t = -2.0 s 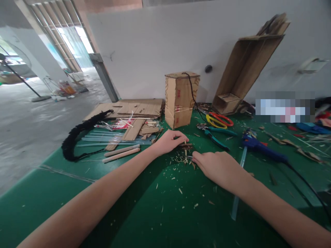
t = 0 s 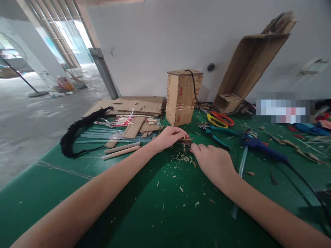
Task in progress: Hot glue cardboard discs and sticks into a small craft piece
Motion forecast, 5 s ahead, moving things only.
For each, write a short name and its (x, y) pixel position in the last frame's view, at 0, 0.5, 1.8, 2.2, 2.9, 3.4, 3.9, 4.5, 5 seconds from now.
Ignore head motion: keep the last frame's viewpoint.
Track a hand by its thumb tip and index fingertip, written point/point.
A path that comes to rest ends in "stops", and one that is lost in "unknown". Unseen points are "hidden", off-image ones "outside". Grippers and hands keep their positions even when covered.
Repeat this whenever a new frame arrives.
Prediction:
right hand: (199, 151)/(198, 153) (203, 156)/(196, 153) (195, 153)/(196, 154) (193, 154)/(196, 157) (193, 150)/(198, 152) (192, 153)/(196, 155) (194, 153)/(200, 155) (196, 153)/(201, 157) (198, 153)/(204, 158)

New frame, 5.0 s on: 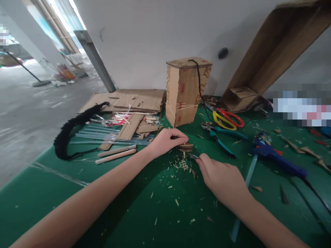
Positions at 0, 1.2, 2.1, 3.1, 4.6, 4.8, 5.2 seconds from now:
small metal craft knife: (194, 157) (189, 158) (189, 162) (188, 162) (192, 156) stops
right hand: (199, 162)/(205, 168) (195, 159)/(202, 166) (194, 163)/(201, 168) (192, 164)/(200, 168) (199, 157)/(204, 161) (197, 156)/(205, 159) (194, 156)/(202, 159)

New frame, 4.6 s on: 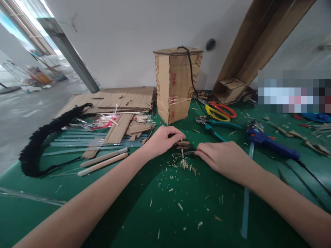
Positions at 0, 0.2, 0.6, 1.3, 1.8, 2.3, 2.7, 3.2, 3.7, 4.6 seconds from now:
right hand: (198, 153)/(204, 157) (196, 152)/(204, 154) (192, 153)/(201, 154) (192, 152)/(201, 155) (205, 153)/(191, 148) (207, 153)/(191, 148) (205, 153)/(191, 148) (196, 152)/(193, 150) (194, 156)/(198, 157) (196, 159)/(200, 161)

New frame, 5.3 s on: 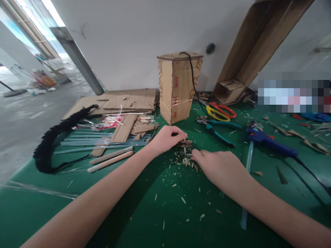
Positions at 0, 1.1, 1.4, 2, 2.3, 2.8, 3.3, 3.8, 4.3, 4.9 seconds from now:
small metal craft knife: (190, 156) (190, 155) (192, 156) (189, 152) (191, 156) (190, 149) (189, 155) (188, 152) (189, 154) (189, 151)
right hand: (200, 158)/(201, 160) (200, 157)/(201, 159) (198, 158)/(205, 161) (198, 155)/(198, 156) (202, 158)/(202, 159) (196, 152)/(201, 154) (197, 157)/(198, 158) (195, 154)/(201, 156) (194, 156)/(199, 157) (194, 152)/(200, 153)

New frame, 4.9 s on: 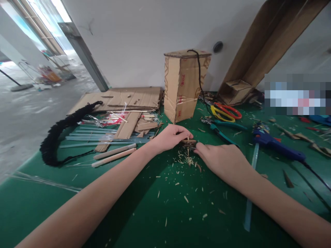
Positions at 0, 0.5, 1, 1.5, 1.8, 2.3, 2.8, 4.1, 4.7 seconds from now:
small metal craft knife: (193, 150) (192, 155) (193, 152) (194, 156) (193, 151) (192, 153) (195, 157) (193, 152) (195, 152)
right hand: (198, 151)/(203, 153) (200, 158)/(203, 159) (198, 153)/(204, 155) (204, 159)/(206, 162) (198, 154)/(205, 157) (200, 156)/(202, 157) (200, 158)/(207, 161) (198, 154)/(205, 157) (199, 155)/(205, 158)

